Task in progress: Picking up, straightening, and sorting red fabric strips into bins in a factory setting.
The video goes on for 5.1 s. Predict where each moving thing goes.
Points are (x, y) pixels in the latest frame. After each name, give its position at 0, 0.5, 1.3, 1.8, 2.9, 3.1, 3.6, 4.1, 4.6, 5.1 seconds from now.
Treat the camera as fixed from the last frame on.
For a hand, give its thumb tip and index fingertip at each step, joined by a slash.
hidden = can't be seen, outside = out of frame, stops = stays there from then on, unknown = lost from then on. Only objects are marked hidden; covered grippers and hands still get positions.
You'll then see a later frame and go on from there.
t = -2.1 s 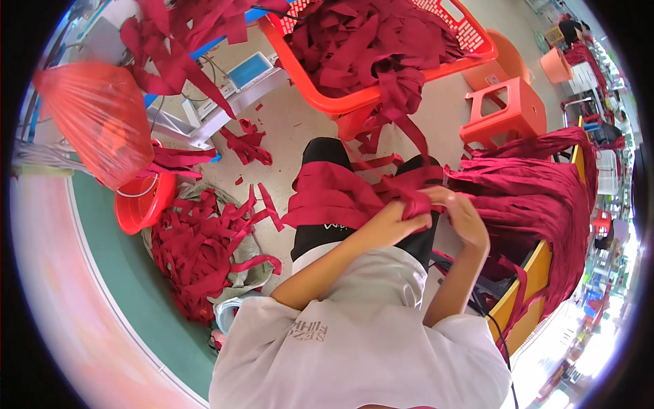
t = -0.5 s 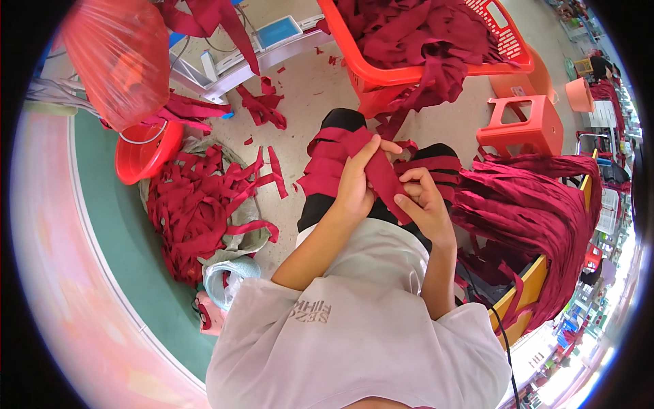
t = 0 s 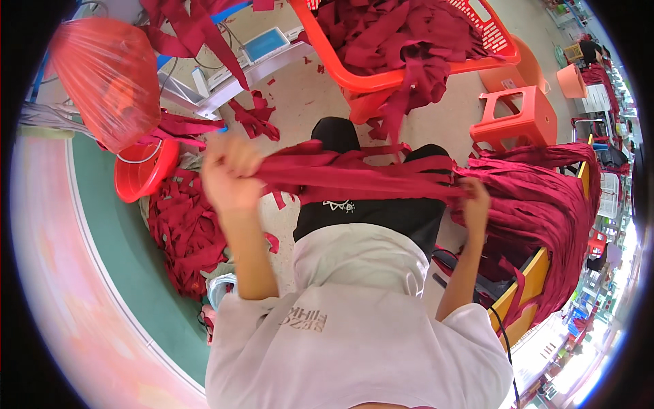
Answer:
bundle of red fabric strips: (337, 172) (306, 173) (342, 183) (349, 180) (349, 185) (341, 191) (359, 187) (344, 171) (349, 170) (321, 170)
red fabric strip: (368, 184) (354, 238) (349, 227) (356, 226) hidden hidden hidden hidden hidden hidden
red fabric strip: hidden (423, 99) (402, 91) (408, 110) (340, 142) (330, 146) (340, 156) (347, 178) (346, 179) (371, 177)
left hand: (214, 135)/(220, 162) (104, 241)/(111, 248) (213, 186)/(222, 199) (247, 170)/(258, 182) (298, 147)/(319, 167) (306, 165)/(313, 172) (330, 166)/(339, 152) (306, 148)/(324, 148) (296, 144)/(321, 146) (172, 178)/(180, 200)
right hand: (467, 198)/(466, 184) (558, 204)/(558, 200) (392, 114)/(397, 90) (414, 124)/(414, 121) (347, 155)/(334, 125) (339, 166)/(333, 157) (340, 145)/(334, 167) (342, 191)/(343, 206) (347, 193)/(343, 203) (444, 159)/(448, 143)

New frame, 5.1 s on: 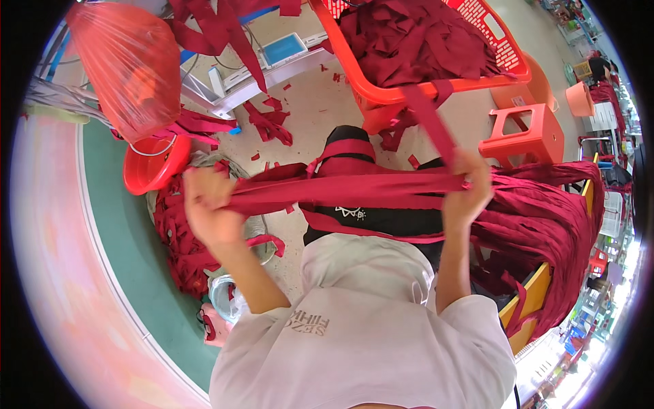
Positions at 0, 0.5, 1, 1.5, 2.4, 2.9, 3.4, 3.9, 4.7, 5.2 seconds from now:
bundle of red fabric strips: (337, 176) (320, 184) (324, 191) (339, 193) (332, 193) (348, 193) (350, 199) (317, 200) (342, 190) (322, 197)
red fabric strip: (383, 186) (378, 258) (377, 246) (353, 240) (383, 244) hidden hidden hidden hidden hidden
red fabric strip: hidden hidden (438, 93) (431, 93) (398, 176) (400, 181) (437, 143) (379, 199) (386, 195) (387, 274)
left hand: (188, 173)/(195, 196) (132, 247)/(136, 253) (127, 256)/(130, 255) (147, 220)/(155, 225) (368, 126)/(390, 143) (432, 203)/(429, 215) (418, 223)/(417, 214) (368, 169)/(383, 171) (152, 181)/(159, 203) (99, 252)/(105, 258)
right hand: (456, 172)/(460, 156) (576, 220)/(572, 217) (537, 215)/(541, 215) (419, 113)/(423, 103) (453, 250)/(451, 250) (444, 189)/(419, 191) (435, 110)/(406, 116) (380, 227)/(382, 239) (531, 184)/(528, 180) (583, 222)/(579, 217)

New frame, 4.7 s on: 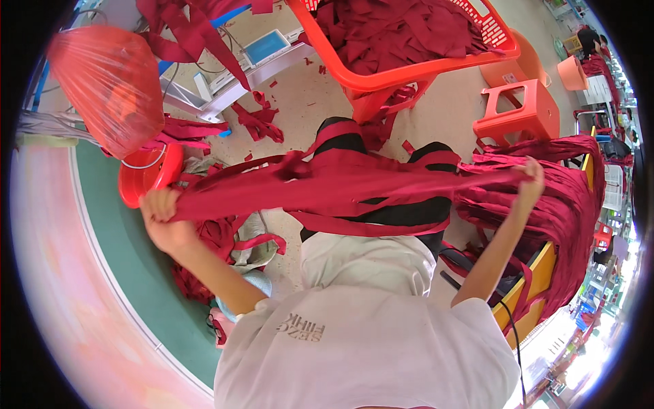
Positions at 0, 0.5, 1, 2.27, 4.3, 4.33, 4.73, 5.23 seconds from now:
bundle of red fabric strips: (332, 184) (316, 192) (320, 215) (319, 249) (341, 211) (337, 214) (330, 215) (336, 210)
red fabric strip: (378, 184) (385, 266) (352, 257) hidden hidden hidden hidden hidden
red fabric strip: hidden (377, 131) (377, 131) (367, 145) (285, 174) (292, 179) (325, 195) (330, 194)
left hand: (143, 196)/(152, 218) (103, 272)/(109, 277) (149, 287)/(150, 290) (154, 258)/(161, 266) (296, 163)/(303, 171) (308, 164)/(314, 171) (295, 158)/(301, 163) (255, 152)/(275, 174)
right hand: (528, 160)/(525, 156) (584, 195)/(580, 191) (423, 128)/(419, 126) (378, 136)/(378, 137) (387, 189)/(382, 170) (366, 194)/(361, 174) (362, 218)/(381, 216) (386, 223)/(392, 210)

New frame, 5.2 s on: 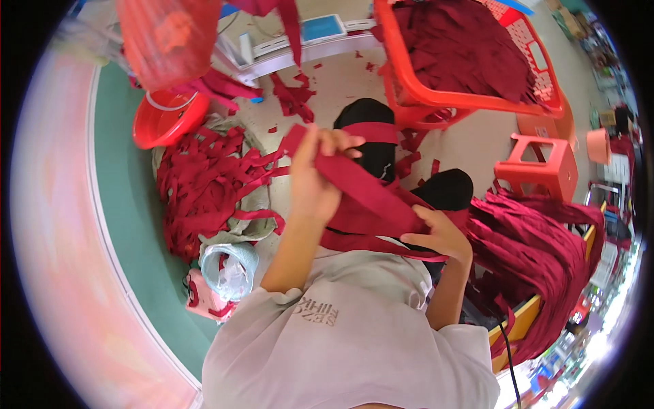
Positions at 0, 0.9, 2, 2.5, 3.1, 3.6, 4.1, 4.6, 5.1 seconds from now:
bundle of red fabric strips: (368, 210) (436, 227) (403, 176) (371, 219) (400, 211) (403, 224) (399, 226) (378, 230) (345, 243)
right hand: (405, 235)/(414, 224) (404, 152)/(439, 111) (536, 269)/(542, 252) (306, 207)/(305, 125) (309, 206)/(303, 193) (493, 258)/(504, 251) (458, 275)/(463, 268) (420, 149)/(416, 150) (388, 144)/(390, 143)

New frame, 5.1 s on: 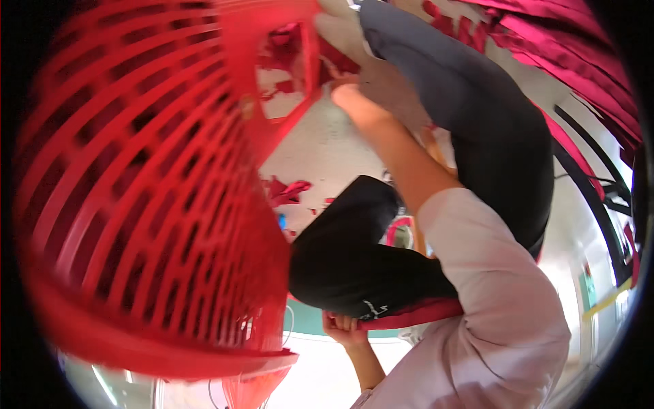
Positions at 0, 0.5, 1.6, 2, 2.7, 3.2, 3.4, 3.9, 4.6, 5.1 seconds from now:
bundle of red fabric strips: (419, 314) (417, 295) (435, 355) (416, 338) (407, 351) (407, 348) (416, 355) (400, 328) (376, 364) outside
red fabric strip: (339, 59) (342, 81) (409, 312) (421, 337) (399, 309) (397, 305) (423, 321) (495, 386) (500, 385) hidden
left hand: (324, 311)/(330, 321) (321, 305)/(330, 314) (422, 353)/(415, 349) (422, 343)/(437, 337) (416, 364)/(423, 349) (402, 356)/(411, 349) (363, 351)/(391, 355) (301, 361)/(315, 363) (300, 384)/(312, 384) outside
right hand: (335, 82)/(333, 74) (343, 122)/(343, 120) (467, 343)/(459, 330) (421, 380)/(411, 376) (426, 360)/(418, 355) (437, 356)/(426, 356) (439, 356)/(420, 346) unknown

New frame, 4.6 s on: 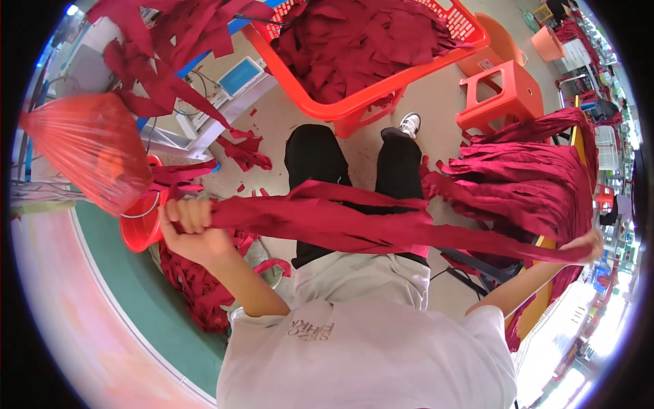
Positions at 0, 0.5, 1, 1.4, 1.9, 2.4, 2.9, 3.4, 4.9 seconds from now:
bundle of red fabric strips: (332, 223) (351, 261) (321, 252) (368, 227) (369, 225) (396, 218) (359, 211) (319, 225) (324, 211)
red fabric strip: hidden hidden hidden hidden (355, 27) (341, 150) (360, 132) (452, 224) (312, 189)
left hand: (162, 209)/(175, 224) (307, 330)/(311, 333) (221, 275)/(216, 279) (310, 209)/(316, 214) (311, 203)/(318, 205) (309, 188)/(353, 197) (254, 175)/(269, 191) (203, 241)/(217, 244) (336, 209)/(341, 198)
right hand: (593, 233)/(592, 228) (443, 184)/(444, 165) (415, 128)/(415, 118) (353, 21)/(364, 21) (360, 21)/(365, 17) (358, 239)/(330, 222) (440, 235)/(439, 226) (538, 215)/(545, 204) (359, 226)/(359, 229)

